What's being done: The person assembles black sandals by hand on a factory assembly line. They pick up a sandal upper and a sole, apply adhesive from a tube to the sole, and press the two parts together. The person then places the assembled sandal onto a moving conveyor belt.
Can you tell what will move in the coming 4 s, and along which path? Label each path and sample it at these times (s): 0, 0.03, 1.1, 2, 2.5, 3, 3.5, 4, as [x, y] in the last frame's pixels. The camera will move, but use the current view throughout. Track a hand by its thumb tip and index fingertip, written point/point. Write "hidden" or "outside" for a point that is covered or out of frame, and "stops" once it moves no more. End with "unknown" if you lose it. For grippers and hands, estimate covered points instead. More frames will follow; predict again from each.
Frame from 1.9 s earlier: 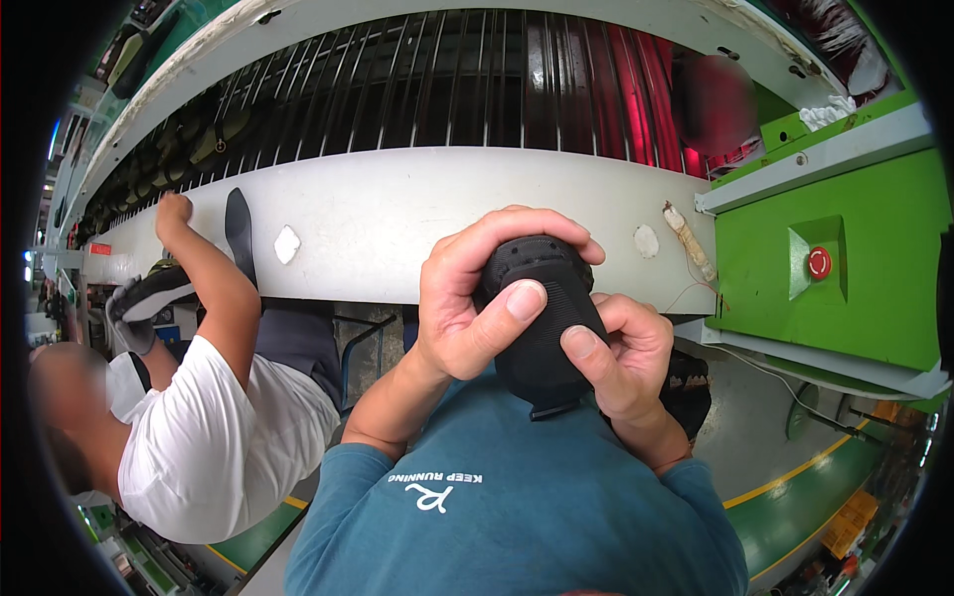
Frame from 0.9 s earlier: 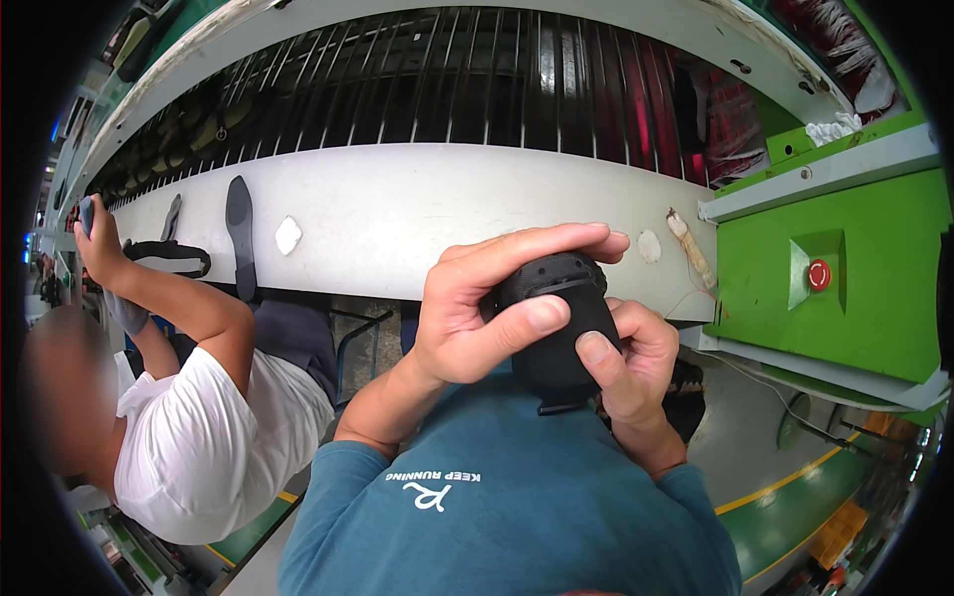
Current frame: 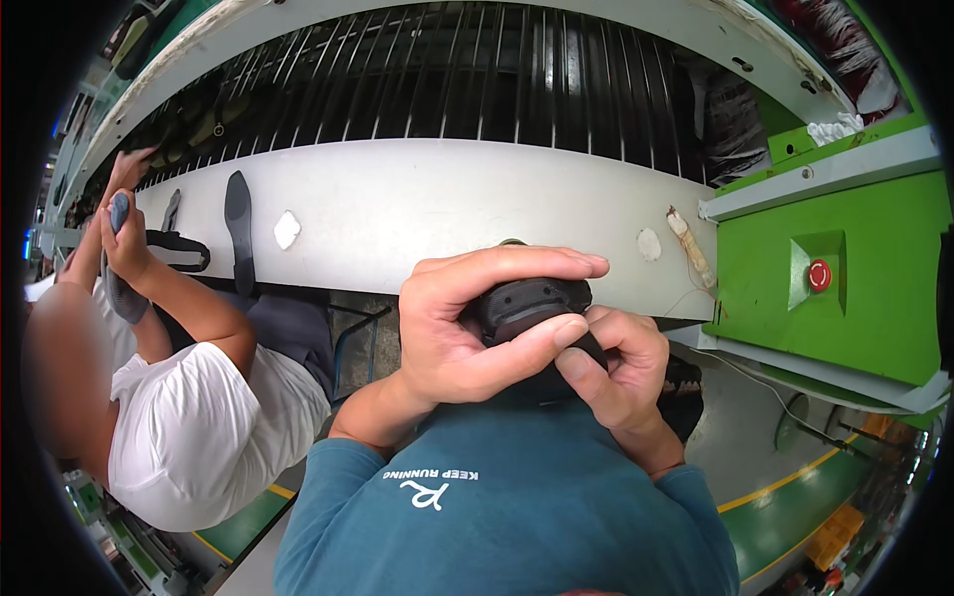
black sandal upper on green last: [529, 302] [529, 303] [547, 238] [570, 240] [560, 255] [544, 260] [500, 314] [519, 333]
black sandal sole: [540, 365] [540, 365] [580, 239] [591, 246] [581, 268] [571, 282] [501, 340] [519, 361]
left hand: [565, 325]/[582, 267] [564, 325]/[581, 269] [482, 150]/[584, 157] [566, 219]/[577, 171] [553, 251]/[576, 192] [560, 259]/[568, 206] [481, 343]/[493, 272] [525, 385]/[530, 316]
right hand: [556, 357]/[573, 361] [555, 358]/[572, 361] [555, 219]/[582, 208] [567, 239]/[595, 224] [553, 272]/[588, 246] [541, 289]/[578, 262] [494, 341]/[534, 326] [523, 362]/[574, 355]

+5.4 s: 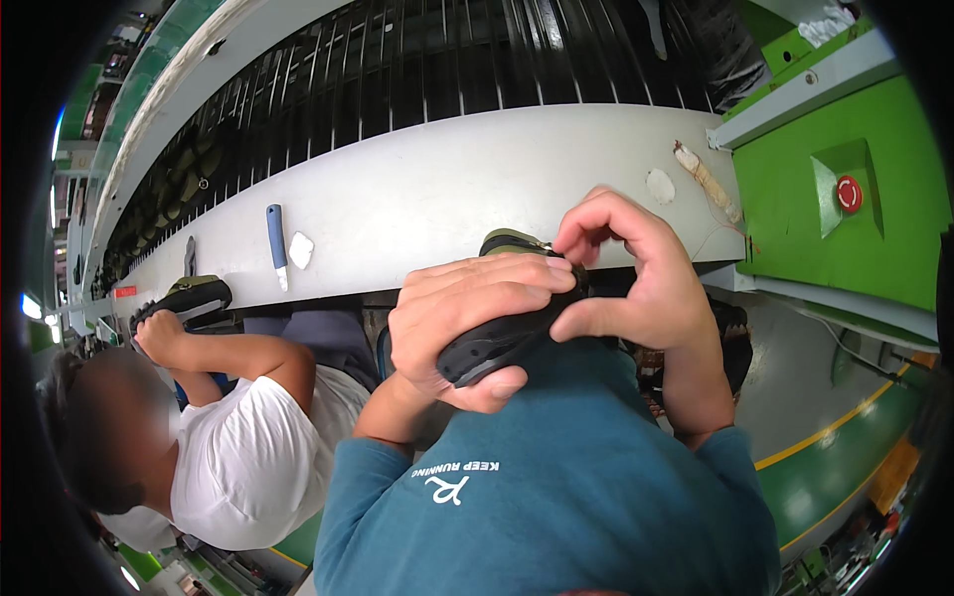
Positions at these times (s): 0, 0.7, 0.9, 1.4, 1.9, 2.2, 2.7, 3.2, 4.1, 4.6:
black sandal upper on green last: [522, 305] [543, 333] [551, 321] [558, 319] [496, 261] [454, 211] [481, 189] [449, 204] [435, 234] [456, 277]
black sandal sole: [534, 331] [556, 374] [571, 357] [578, 351] [509, 284] [464, 233] [556, 229] [540, 240] [489, 300] [495, 323]
left hand: [543, 377]/[540, 292] [582, 392]/[588, 313] [589, 406]/[596, 285] [576, 379]/[602, 286] [510, 303]/[509, 232] [343, 225]/[377, 210] [469, 282]/[445, 241] [465, 171]/[380, 141] [470, 240]/[422, 153] [351, 239]/[472, 177]
right hand: [543, 338]/[560, 244] [550, 407]/[515, 293] [578, 394]/[528, 260] [582, 391]/[539, 261] [509, 310]/[521, 202] [548, 280]/[567, 231] [557, 177]/[585, 138] [500, 230]/[532, 197] [482, 285]/[502, 222] [504, 272]/[515, 254]

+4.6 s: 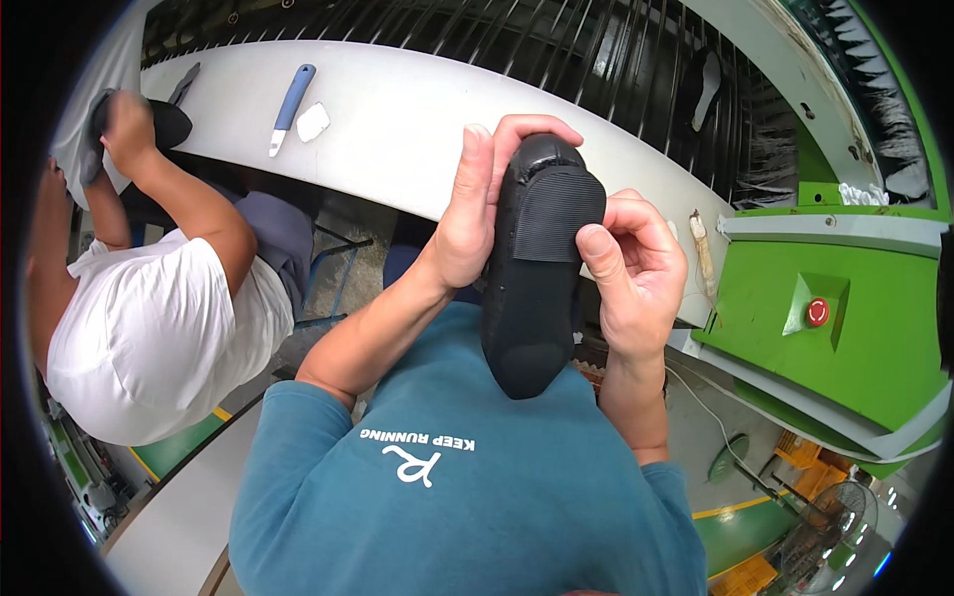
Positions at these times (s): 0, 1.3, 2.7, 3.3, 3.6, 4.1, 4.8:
black sandal upper on green last: [522, 216] [555, 224] [579, 241] [518, 163] [523, 178] [519, 178] [489, 208]
black sandal sole: [540, 276] [550, 297] [573, 314] [542, 213] [543, 243] [529, 229] [484, 249]
left hand: [456, 119]/[574, 142] [582, 256]/[590, 165] [606, 279]/[615, 203] [543, 205]/[516, 118] [533, 239]/[506, 145] [493, 218]/[471, 132] [441, 245]/[416, 200]
right hand: [576, 233]/[585, 224] [582, 270]/[606, 262] [594, 281]/[645, 243] [543, 197]/[560, 181] [540, 229]/[570, 227] [514, 208]/[535, 190] [469, 249]/[479, 236]

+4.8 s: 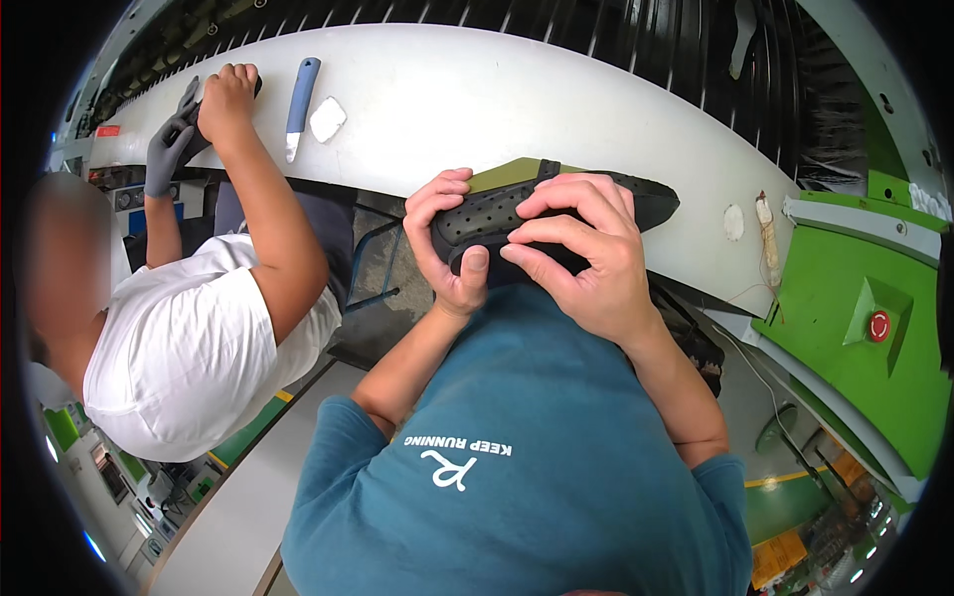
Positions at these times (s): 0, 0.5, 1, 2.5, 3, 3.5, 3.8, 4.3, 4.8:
black sandal upper on green last: [537, 206] [540, 195] [547, 184] [545, 167] [544, 160] [563, 186] [573, 190] [582, 185] [587, 157]
black sandal sole: [534, 253] [538, 241] [539, 223] [553, 159] [558, 161] [575, 222] [576, 230] [580, 222] [580, 190]
left hand: [484, 252]/[453, 198] [483, 216]/[463, 178] [520, 211]/[470, 166] [569, 232]/[499, 149] [536, 215]/[512, 139] [546, 256]/[534, 179] [553, 252]/[547, 193] [545, 223]/[547, 189] [561, 186]/[540, 147]
right hand: [517, 254]/[527, 242] [537, 226]/[570, 193] [571, 216]/[588, 201] [603, 194]/[621, 155] [566, 201]/[646, 103] [577, 225]/[611, 207] [591, 227]/[624, 217] [596, 219]/[619, 206] [599, 185]/[623, 178]

